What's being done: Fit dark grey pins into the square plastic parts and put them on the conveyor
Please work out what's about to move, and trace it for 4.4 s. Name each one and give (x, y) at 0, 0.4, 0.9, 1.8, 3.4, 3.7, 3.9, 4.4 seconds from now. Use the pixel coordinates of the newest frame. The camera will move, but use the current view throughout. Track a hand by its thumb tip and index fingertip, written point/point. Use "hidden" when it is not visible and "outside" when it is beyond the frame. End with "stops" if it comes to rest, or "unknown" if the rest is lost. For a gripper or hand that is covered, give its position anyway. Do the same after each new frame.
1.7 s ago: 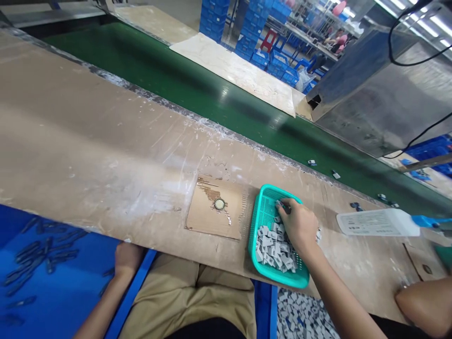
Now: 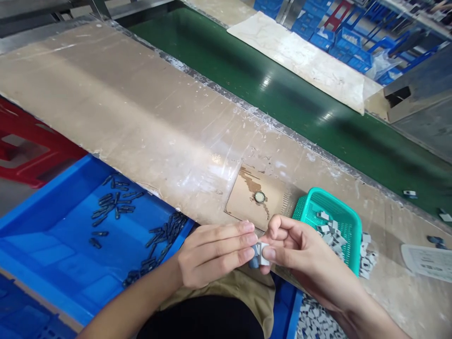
light grey square plastic part: (263, 253) (264, 230) (431, 190) stops
dark grey pin: (255, 255) (258, 233) (429, 190) stops
light grey square plastic part: hidden hidden hidden (328, 208) (316, 170) (395, 166) stops
dark grey pin: hidden hidden hidden hidden (311, 168) (391, 166) stops
left hand: (246, 259)/(252, 252) (240, 236)/(258, 231) (160, 205)/(158, 197) (169, 217)/(167, 214) unknown
right hand: (267, 256)/(276, 242) (269, 228)/(274, 221) (371, 168)/(377, 170) (324, 208)/(317, 197) (318, 178)/(318, 171) (384, 170)/(385, 165) (346, 212)/(343, 210) (326, 219)/(319, 209)

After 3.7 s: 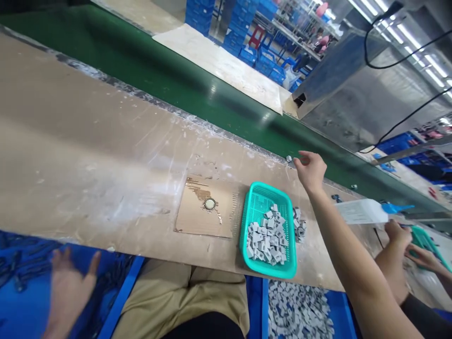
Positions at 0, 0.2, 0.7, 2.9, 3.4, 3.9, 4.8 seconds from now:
light grey square plastic part: hidden hidden (264, 207) (303, 171) stops
light grey square plastic part: hidden hidden hidden hidden (265, 210) (213, 203) (210, 267)
dark grey pin: hidden hidden hidden hidden hidden (117, 292) (198, 271)
left hand: (109, 254)/(96, 244) (129, 259)/(129, 256) (109, 260)/(108, 254) (124, 262)/(125, 255) (102, 274)/(96, 268) (121, 288)/(118, 281) (188, 280)/(193, 283)
right hand: (295, 161)/(295, 156) (278, 200)/(276, 199) (263, 212)/(258, 204) (281, 207)/(278, 207) (264, 209)/(263, 203) (213, 205)/(213, 200) (204, 270)/(208, 268)

